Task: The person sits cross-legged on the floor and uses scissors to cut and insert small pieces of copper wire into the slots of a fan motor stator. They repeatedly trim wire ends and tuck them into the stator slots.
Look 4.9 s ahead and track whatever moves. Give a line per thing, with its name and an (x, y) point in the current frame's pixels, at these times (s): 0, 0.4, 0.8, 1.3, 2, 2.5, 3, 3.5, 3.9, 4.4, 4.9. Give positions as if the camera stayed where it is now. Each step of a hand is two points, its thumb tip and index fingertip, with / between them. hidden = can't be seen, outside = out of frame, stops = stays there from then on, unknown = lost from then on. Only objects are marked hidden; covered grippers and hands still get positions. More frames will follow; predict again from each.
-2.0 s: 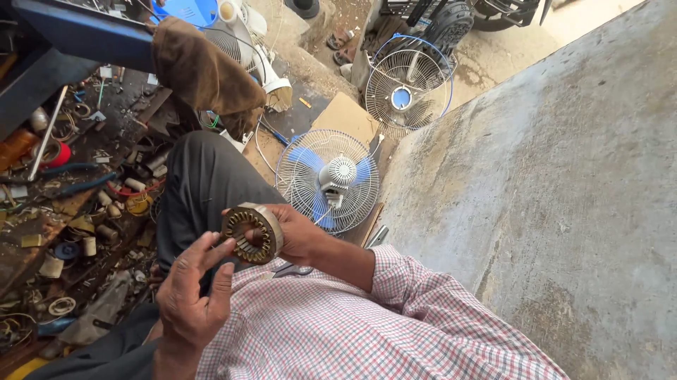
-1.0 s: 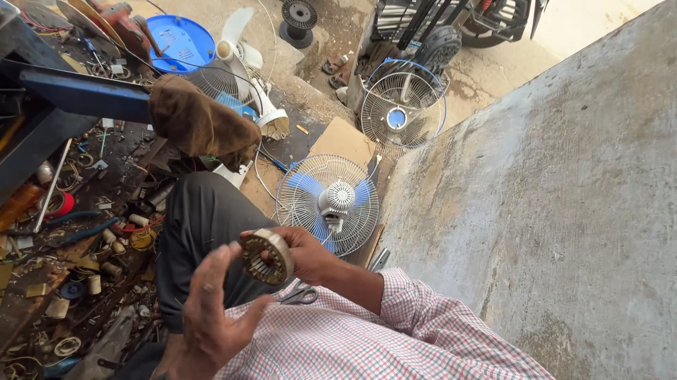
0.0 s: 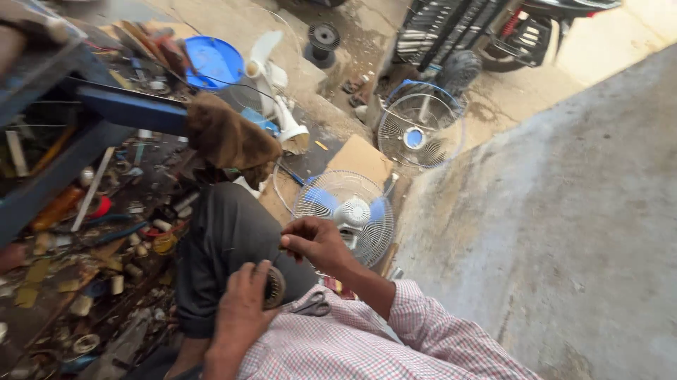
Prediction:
round slotted metal motor stator: (271, 287) (254, 296) stops
scissors with grey-purple handles: (306, 306) (306, 306) (306, 306) (306, 306) (292, 318) (280, 303) (280, 303) (279, 300) (281, 299) (286, 328) (293, 325)
small yellowish insert strip: (285, 250) (262, 280) (254, 306) hidden hidden (221, 299) (235, 285) (237, 282) (239, 284) hidden hidden
left hand: (277, 309)/(268, 254) (265, 286)/(261, 273) (250, 308)/(246, 299) (229, 305)/(226, 297) (222, 310)/(220, 304) (214, 305)/(208, 299) (226, 288)/(200, 282) (230, 282)/(204, 276) (230, 286)/(206, 277) (198, 315)/(182, 305) (265, 316)/(258, 298)
right hand: (288, 238)/(288, 236) (267, 276)/(269, 271) (263, 305)/(257, 300) (270, 295)/(261, 281) (307, 330)/(286, 315) (290, 350)/(250, 321) (288, 350)/(252, 317) (286, 344)/(255, 315) (287, 340)/(263, 314) (309, 334)/(287, 316) (259, 295)/(248, 304)

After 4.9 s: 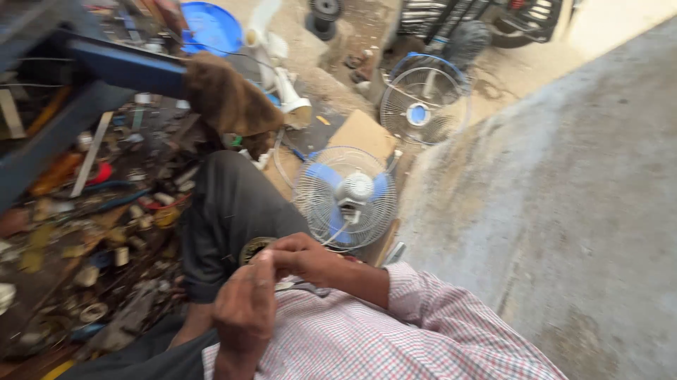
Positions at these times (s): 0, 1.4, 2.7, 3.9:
left hand: (273, 273)/(266, 254) (248, 293)/(242, 293) (243, 293)/(233, 296) (239, 296)/(238, 294)
right hand: (266, 254)/(254, 263) (254, 287)/(249, 290) (253, 289)/(246, 282) (250, 288)/(247, 283)

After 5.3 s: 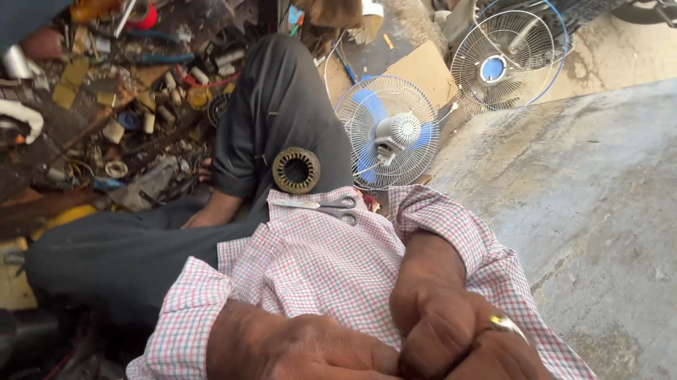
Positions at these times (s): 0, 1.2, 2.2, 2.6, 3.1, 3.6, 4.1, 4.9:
round slotted metal motor stator: (296, 170) (296, 170) (296, 170) (296, 170) (295, 166) (302, 172) (318, 152) (304, 164)
small yellowish insert strip: hidden (424, 318) (317, 177) (306, 192) (267, 175) (264, 178) (280, 175) hidden
right hand: outside (520, 284)/(500, 258) (327, 173)/(326, 164) (315, 194)/(312, 189) (296, 200)/(278, 154) (314, 181)/(276, 170) (349, 129)/(294, 139) (331, 160)/(292, 142)

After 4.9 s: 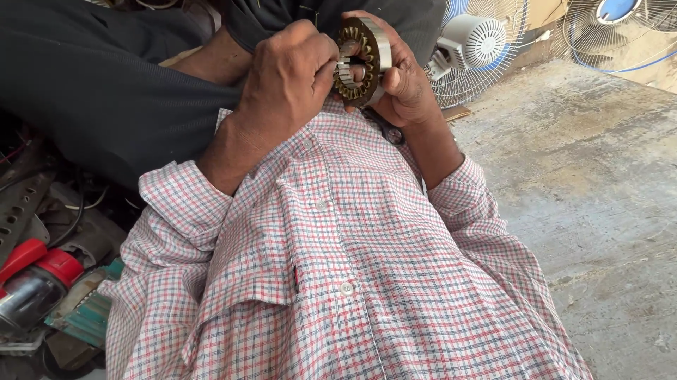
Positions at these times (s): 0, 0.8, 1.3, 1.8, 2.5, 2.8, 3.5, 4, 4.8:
round slotted metal motor stator: (360, 61) (358, 59) (358, 61) (356, 60) (357, 52) (351, 64) (384, 82) (445, 73) (428, 101)
scissors with grey-purple handles: (385, 127) (385, 127) (385, 127) (385, 127) hidden hidden hidden (391, 119) (293, 120)
left hand: (334, 59)/(330, 54) (324, 62)/(317, 44) (331, 59)/(328, 52) (326, 51)/(321, 51) (345, 102)/(334, 65) (350, 116)/(351, 85) (371, 124)/(368, 93) (354, 100)/(357, 93) (349, 114)/(338, 107)
right hand: (400, 76)/(353, 14) (386, 80)/(355, 10) (387, 80)/(354, 12) (385, 78)/(352, 10) (396, 66)/(362, 10) (376, 78)/(378, 24) (379, 77)/(374, 28) (428, 69)/(441, 4) (415, 94)/(423, 34)

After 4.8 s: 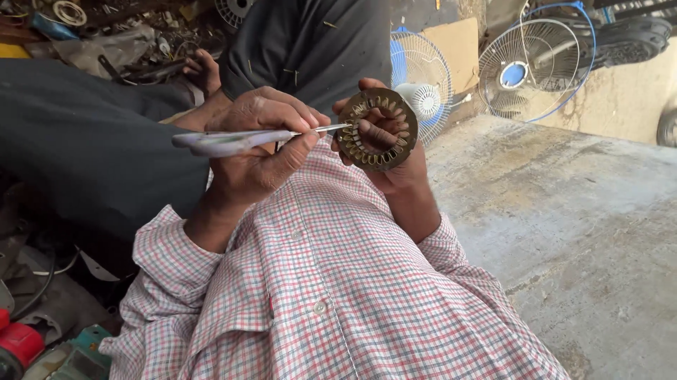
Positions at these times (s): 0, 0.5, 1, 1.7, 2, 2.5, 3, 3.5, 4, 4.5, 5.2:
round slotted metal motor stator: (377, 129) (370, 129) (362, 124) (363, 117) (363, 120) (350, 111) (326, 101) (320, 95) (346, 127) (350, 123) (333, 135)
scissors with grey-purple handles: (264, 136) (266, 141) (288, 120) (258, 141) (269, 167) (296, 165) (309, 162) (266, 97) (298, 140) (181, 105) (250, 132)
left hand: (312, 134)/(302, 126) (314, 135)/(301, 127) (323, 119)/(315, 113) (295, 132)/(284, 125) (299, 143)/(290, 139) (309, 159)/(304, 129) (315, 139)/(298, 100) (295, 104)/(289, 74) (313, 143)/(317, 109) (220, 85)/(246, 68) (292, 130)/(294, 127)
right hand: (365, 122)/(365, 78) (362, 122)/(362, 81) (355, 113)/(356, 80) (351, 113)/(348, 71) (352, 115)/(347, 73) (340, 109)/(339, 68) (332, 109)/(329, 65) (320, 126)/(318, 98) (355, 134)/(324, 103) (338, 124)/(322, 87) (326, 125)/(318, 97)

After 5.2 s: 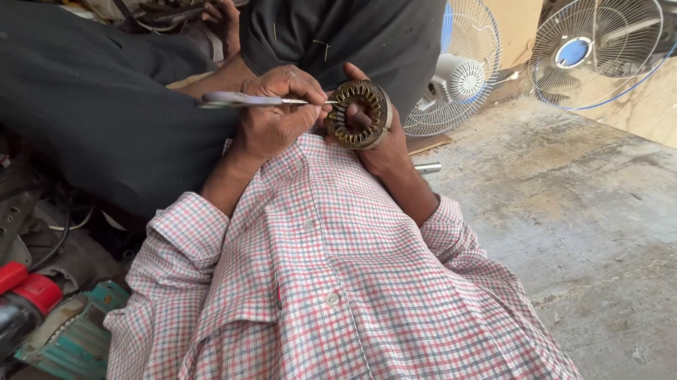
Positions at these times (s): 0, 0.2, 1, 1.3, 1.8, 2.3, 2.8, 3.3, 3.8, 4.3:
round slotted metal motor stator: (359, 114) (357, 114) (369, 109) (368, 111) (364, 104) (370, 106) (371, 109) (372, 101) (379, 106) (428, 63)
scissors with grey-purple handles: (270, 101) (269, 102) (267, 89) (278, 89) (297, 68) (271, 81) (300, 101) (216, 51) (241, 100) (345, 128)
left hand: (315, 106)/(317, 103) (318, 105)/(317, 103) (318, 95)/(316, 91) (330, 97)/(327, 92) (336, 84)/(337, 82) (320, 89)/(316, 81) (336, 102)/(340, 98) (289, 64)/(288, 59) (298, 110)/(294, 101) (317, 117)/(314, 121)
right hand: (353, 104)/(348, 68) (352, 104)/(346, 71) (358, 100)/(354, 69) (356, 102)/(353, 73) (356, 97)/(357, 70) (358, 98)/(354, 67) (359, 100)/(355, 75) (358, 96)/(355, 65) (369, 102)/(367, 53) (424, 58)/(429, 23)

